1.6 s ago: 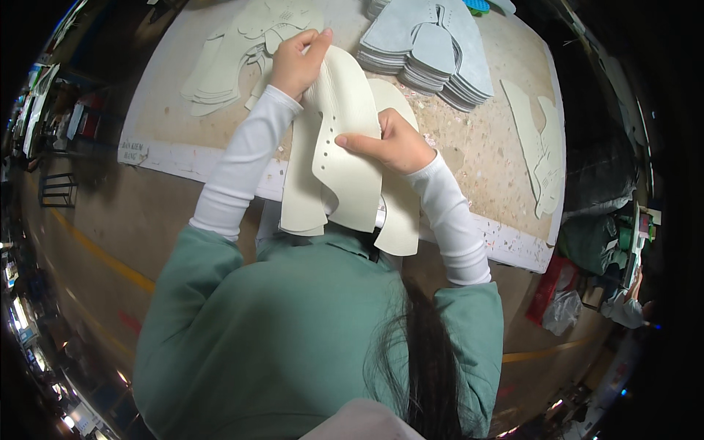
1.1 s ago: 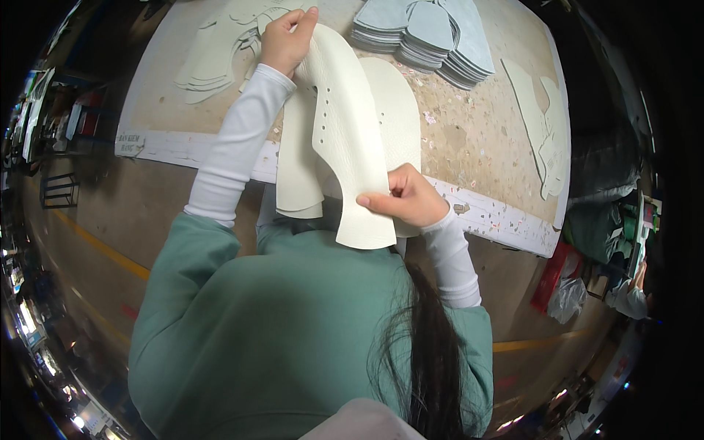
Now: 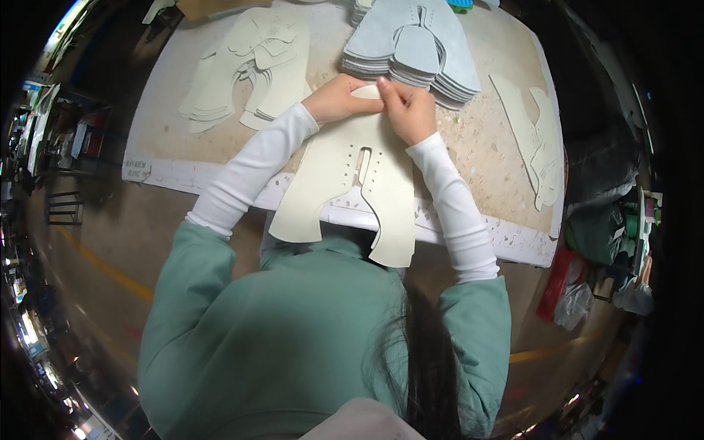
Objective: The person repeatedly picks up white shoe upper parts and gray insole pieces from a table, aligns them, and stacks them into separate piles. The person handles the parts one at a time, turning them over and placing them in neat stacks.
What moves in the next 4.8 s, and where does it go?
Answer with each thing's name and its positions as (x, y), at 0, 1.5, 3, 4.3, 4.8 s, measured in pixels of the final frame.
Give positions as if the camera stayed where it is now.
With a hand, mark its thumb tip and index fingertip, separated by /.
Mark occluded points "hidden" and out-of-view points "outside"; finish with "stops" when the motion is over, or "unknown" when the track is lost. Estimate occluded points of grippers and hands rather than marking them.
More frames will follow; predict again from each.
cream shoe upper with gray backing: (365, 141) (388, 140) (341, 104) (321, 102) (306, 113)
cream shoe upper with gray backing: (378, 109) (378, 109) (317, 235) hidden hidden
left hand: (378, 109)/(381, 103) (276, 234)/(281, 224) (266, 138)/(289, 123) (256, 152)/(249, 160) (250, 171)/(241, 149)
right hand: (378, 81)/(379, 90) (408, 84)/(414, 89) (399, 161)/(376, 104) (360, 175)/(356, 124) (349, 178)/(354, 140)

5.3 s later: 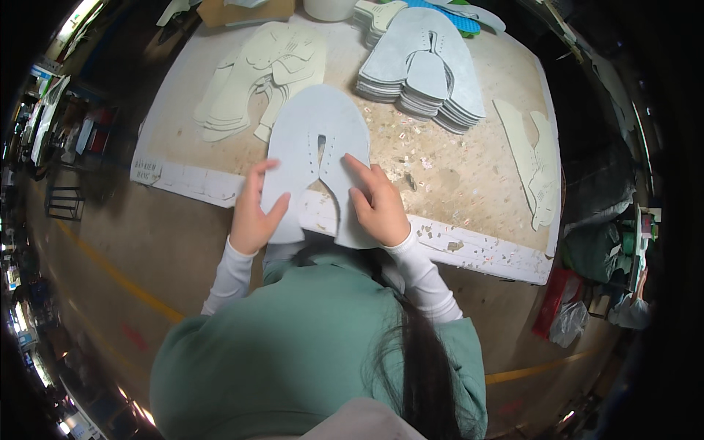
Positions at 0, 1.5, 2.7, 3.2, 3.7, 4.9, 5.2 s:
cream shoe upper with gray backing: (321, 132) (434, 31) stops
cream shoe upper with gray backing: (269, 71) (263, 77) (377, 156) stops
small perforated cream panel: (290, 48) (290, 48) (382, 157) (460, 158) (370, 158) (365, 17) (380, 10)
small perforated cream panel: hidden (264, 53) (354, 150) (371, 164) (354, 168) (356, 25) hidden
left hand: (290, 200)/(282, 166) (250, 94)/(227, 80) (348, 164)/(351, 147) (366, 168)/(365, 146) (348, 174)/(345, 140) (357, 13)/(356, 12) (367, 1)/(363, 5)
right hand: (360, 192)/(352, 158) (319, 100)/(324, 73) (406, 174)/(411, 152) (477, 156)/(479, 152) (396, 149)/(398, 136) (436, 113)/(435, 100) (434, 118)/(431, 108)

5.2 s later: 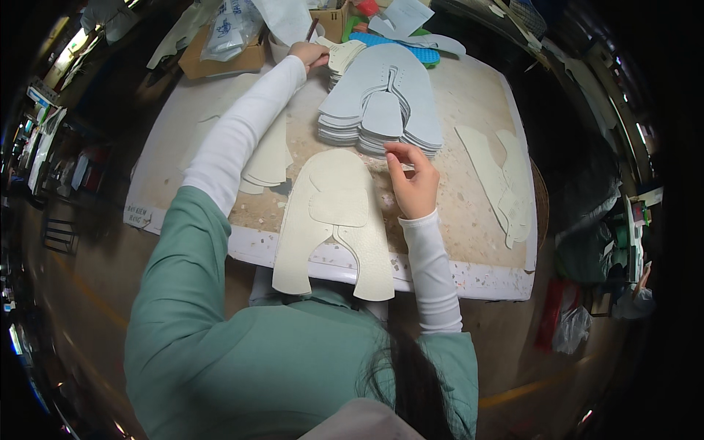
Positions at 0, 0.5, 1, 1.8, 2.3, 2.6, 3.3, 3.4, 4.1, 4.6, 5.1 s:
cream shoe upper with gray backing: (336, 198) (336, 198) (336, 198) (336, 198) (336, 198) (323, 197) (404, 176) (384, 195) (332, 198) (329, 188) (334, 185)
shoe tongue piece with gray backing: (339, 201) (331, 203) (389, 166) (379, 129) (389, 111) stops
shoe tongue piece with gray backing: hidden (320, 211) (351, 163) (373, 136) hidden hidden hidden hidden hidden hidden hidden
left hand: (330, 46)/(328, 49) (332, 121)/(333, 118) (334, 174)/(348, 156) (332, 159)/(339, 151) (322, 172)/(316, 155) (326, 160)/(328, 149) (268, 212)/(282, 188) (266, 208)/(281, 186) (342, 152)/(345, 151) (337, 156)/(354, 176) (336, 160)/(351, 181)
right hand: (391, 156)/(388, 146) (336, 223)/(331, 207) (409, 160)/(406, 154) (396, 124)/(396, 119) (402, 102)/(408, 96) (370, 172)/(377, 164) (485, 171)/(494, 133) (473, 173)/(480, 136) (365, 159)/(362, 155) (369, 156)/(348, 170) (374, 158)/(346, 180)

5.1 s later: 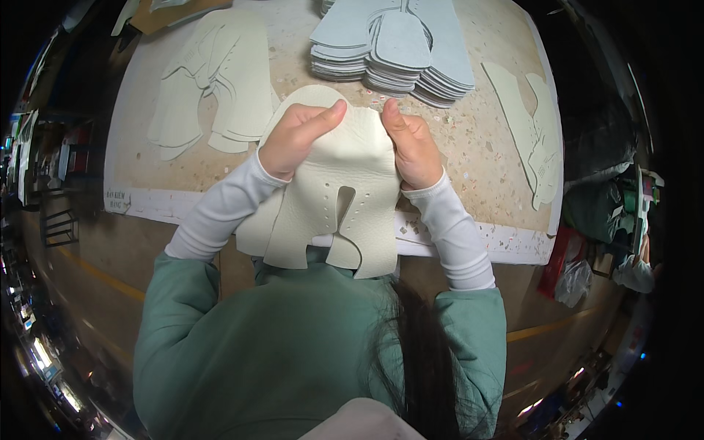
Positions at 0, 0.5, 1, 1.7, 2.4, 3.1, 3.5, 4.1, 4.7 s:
cream shoe upper with gray backing: (348, 181) (342, 163) (324, 153) (317, 147) (324, 146) (312, 131) (286, 126) (288, 125) (293, 111)
left hand: (338, 103)/(359, 129) (344, 95)/(343, 113) (329, 75)/(317, 90) (306, 58)/(294, 73) (301, 61)/(298, 69) (278, 48)/(289, 51) (243, 41)/(253, 41) (241, 38)/(245, 46) (305, 96)/(341, 98)
right hand: (390, 101)/(352, 128) (348, 112)/(349, 126) (316, 107)/(324, 111) (326, 191)/(326, 183) (363, 289)/(368, 293) (368, 181)/(368, 155) (373, 192)/(352, 211) (387, 183)/(364, 208) (370, 130)/(370, 138)

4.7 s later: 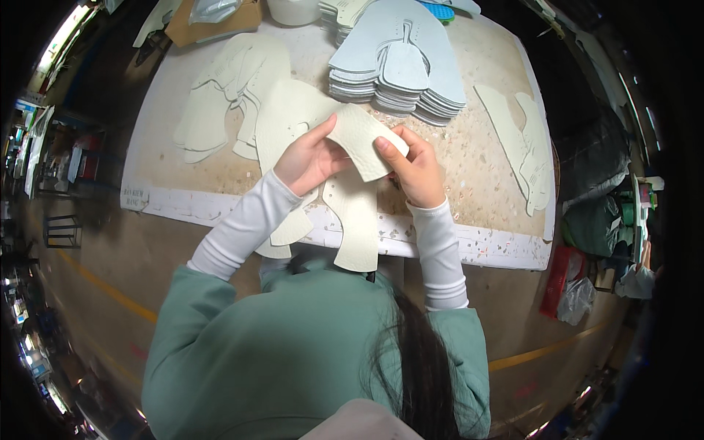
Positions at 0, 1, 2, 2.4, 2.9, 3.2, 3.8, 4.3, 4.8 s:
cream shoe upper with gray backing: (313, 123) (325, 149) (352, 166) (356, 168) (366, 161) (321, 126) (315, 78) (313, 80) (308, 92)
left hand: (323, 112)/(353, 116) (321, 176)/(337, 179) (255, 173)/(293, 174) (268, 172)/(303, 183) (297, 199)/(307, 209) (324, 169)/(356, 157) (291, 59)/(334, 62) (290, 73)/(323, 77) (324, 93)/(332, 91)
right hand: (379, 140)/(378, 148) (335, 169)/(332, 179) (383, 172)/(349, 167) (381, 179)/(351, 172) (415, 151)/(394, 147) (337, 122)/(322, 126) (367, 80)/(361, 101) (369, 88)/(370, 102) (332, 140)/(323, 127)

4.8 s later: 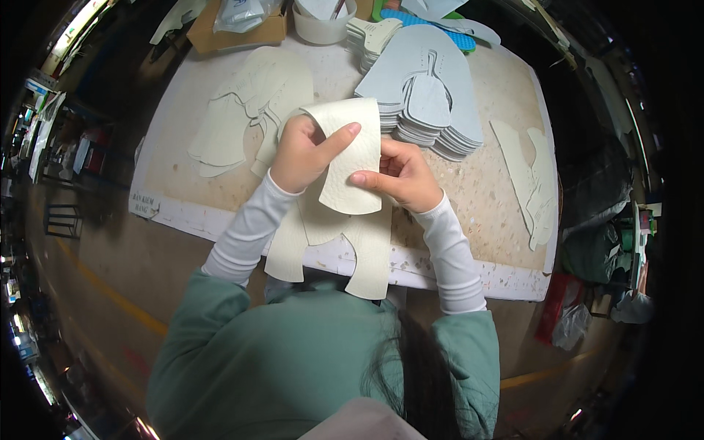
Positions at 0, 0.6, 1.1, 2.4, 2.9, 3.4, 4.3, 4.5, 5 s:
cream shoe upper with gray backing: (336, 123) (334, 127) (297, 89) (299, 131) (305, 133) (311, 130) (292, 79) (291, 81) (320, 92)
sheet of red arrow stickers: outside outside outside (283, 40) (268, 47) (289, 44) outside stops
left hand: (352, 127)/(358, 124) (342, 131)/(350, 128) (269, 76)/(294, 57) (263, 99)/(293, 70) (282, 81)/(280, 64) (290, 80)/(293, 65) (268, 79)/(285, 58) (272, 79)/(285, 58) (287, 88)/(312, 85)
right hand: (356, 175)/(348, 159) (354, 192)/(344, 178) (331, 99)/(331, 102) (317, 36)/(317, 18) (308, 81)/(309, 67) (309, 35)/outside (322, 9)/outside (323, 47)/(321, 27) (351, 55)/(358, 41)

